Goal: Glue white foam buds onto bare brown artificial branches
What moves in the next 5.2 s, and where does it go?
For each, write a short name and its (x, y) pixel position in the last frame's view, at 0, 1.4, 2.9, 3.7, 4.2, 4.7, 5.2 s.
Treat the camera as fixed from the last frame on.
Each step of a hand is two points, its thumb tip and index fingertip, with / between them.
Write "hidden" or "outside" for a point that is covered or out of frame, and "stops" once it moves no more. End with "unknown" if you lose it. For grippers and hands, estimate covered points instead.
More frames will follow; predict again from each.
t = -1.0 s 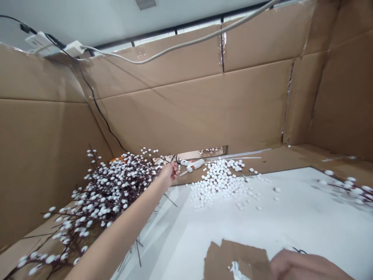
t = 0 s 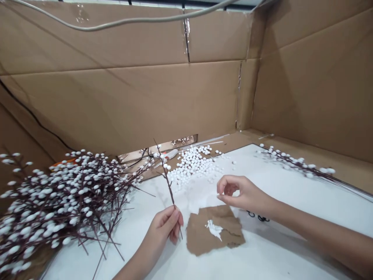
brown branch with white buds: (167, 180) (174, 183) (175, 183) (162, 180) (207, 191) (216, 196) (236, 201)
left hand: (183, 209)/(181, 227) (185, 212)/(185, 231) (185, 213)/(185, 232) (182, 210)/(185, 224) (197, 234)/(195, 244) (205, 242)/(194, 255) (205, 254)/(198, 264)
right hand: (220, 197)/(223, 197) (217, 219)/(224, 216) (215, 220)/(222, 219) (213, 221)/(225, 215) (196, 251)/(218, 233) (206, 253)/(221, 234) (203, 255)/(212, 231)

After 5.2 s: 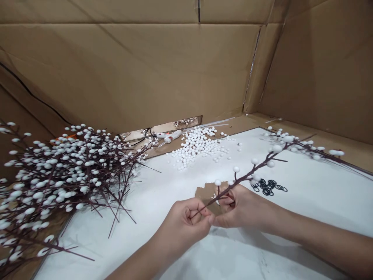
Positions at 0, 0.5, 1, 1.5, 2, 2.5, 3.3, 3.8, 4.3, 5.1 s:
brown branch with white buds: (248, 174) (250, 175) (244, 174) (238, 174) (231, 170) (222, 165) (183, 151) (192, 152) (201, 157) (204, 157)
left hand: (214, 219)/(208, 226) (210, 219)/(207, 225) (210, 218)/(206, 222) (213, 208)/(206, 218) (209, 201)/(212, 214) (204, 201)/(195, 214) (177, 179)/(174, 204) (181, 184)/(177, 207) (194, 192)/(194, 200) (199, 195)/(193, 199)
right hand: (213, 219)/(222, 200) (213, 222)/(220, 202) (213, 223)/(228, 203) (215, 221)/(233, 202) (213, 220)/(232, 207) (214, 219)/(232, 208) (215, 233)/(220, 226) (220, 238)/(229, 224) (218, 231)/(226, 217) (215, 220)/(221, 214)

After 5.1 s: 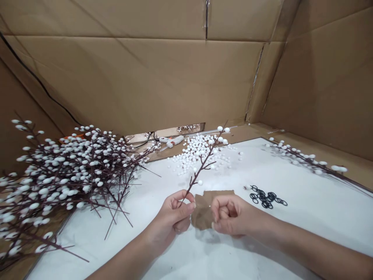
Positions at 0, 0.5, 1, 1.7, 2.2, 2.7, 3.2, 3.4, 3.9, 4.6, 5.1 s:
brown branch with white buds: (203, 165) (234, 192) (242, 194) (264, 217) (279, 216) (277, 207) (270, 202) (270, 201) (262, 197) (253, 193) (244, 189)
left hand: (196, 202)/(191, 206) (213, 225)/(215, 228) (214, 226)/(213, 238) (217, 232)/(215, 248) (215, 237)/(218, 249) (217, 236)/(217, 248) (213, 242)/(211, 251) (216, 242)/(213, 252) (223, 243)/(221, 249) (223, 238)/(216, 243) (218, 236)/(212, 241)
right hand: (211, 229)/(217, 223) (208, 230)/(216, 208) (212, 237)/(216, 215) (226, 240)/(223, 221) (229, 237)/(222, 223) (222, 245)/(222, 228) (217, 252)/(225, 230) (218, 257)/(225, 232) (223, 263)/(221, 229) (222, 258)/(223, 227) (218, 248)/(221, 222)

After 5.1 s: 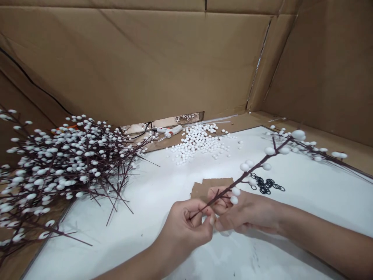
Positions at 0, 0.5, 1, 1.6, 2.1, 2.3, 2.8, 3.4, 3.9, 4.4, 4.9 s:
brown branch with white buds: (244, 176) (230, 168) (242, 181) (264, 191) (268, 192) (263, 190) (234, 175) (210, 160) (205, 157) (178, 154) (171, 143)
left hand: (217, 220)/(211, 225) (214, 208)/(208, 217) (219, 215)/(216, 226) (219, 219)/(214, 230) (219, 217)/(213, 227) (218, 216)/(213, 224) (212, 205)/(212, 213) (195, 189)/(197, 204) (193, 188)/(192, 203) (187, 180)/(177, 191) (170, 171)/(169, 197)
right hand: (217, 231)/(219, 208) (214, 236)/(222, 210) (217, 234)/(220, 210) (219, 239)/(226, 211) (223, 243)/(225, 213) (221, 242)/(223, 213) (218, 236)/(226, 213) (212, 223)/(217, 212) (211, 221)/(218, 212) (215, 216)/(221, 207) (217, 207)/(221, 199)

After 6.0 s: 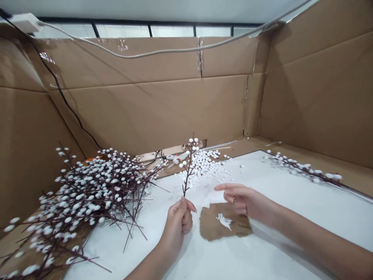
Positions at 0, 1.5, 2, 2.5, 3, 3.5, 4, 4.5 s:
brown branch with white buds: (188, 170) (195, 175) (195, 173) (193, 173) (192, 173) (188, 170) (194, 170) (210, 177)
small handful of white foam buds: hidden (231, 158) (234, 147) (222, 151) (228, 159) (235, 169) (236, 183) hidden
left hand: (185, 195)/(192, 212) (185, 197)/(195, 217) (184, 198)/(194, 217) (185, 196)/(195, 214) (185, 193)/(197, 207) (187, 196)/(198, 206) (193, 198)/(201, 201) (201, 205)/(206, 217)
right hand: (225, 192)/(217, 190) (223, 149)/(219, 149) (231, 139)/(225, 139) (218, 145)/(215, 145) (212, 159)/(211, 158) (228, 164)/(227, 164) (228, 177)/(227, 176) (232, 201)/(247, 209)

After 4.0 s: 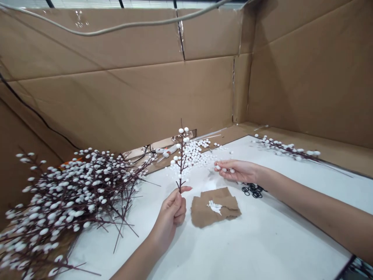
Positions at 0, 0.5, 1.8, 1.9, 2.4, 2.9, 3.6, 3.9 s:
brown branch with white buds: (181, 162) (197, 167) (197, 170) (196, 169) (196, 170) (198, 170) (200, 171) (201, 172)
small cardboard glue spreader strip: (227, 204) (227, 204) (211, 188) (209, 188) stops
small handful of white foam buds: (224, 170) hidden (230, 191) (226, 194) stops
left hand: (181, 190)/(190, 191) (190, 196)/(196, 207) (189, 195)/(192, 209) (189, 195)/(190, 208) (189, 196)/(187, 213) (188, 194)/(190, 213) (190, 195)/(194, 210) (190, 195)/(191, 209)
right hand: (217, 165)/(216, 164) (221, 188)/(236, 193) (214, 186)/(228, 193) (210, 186)/(223, 194) (207, 184)/(220, 193) stops

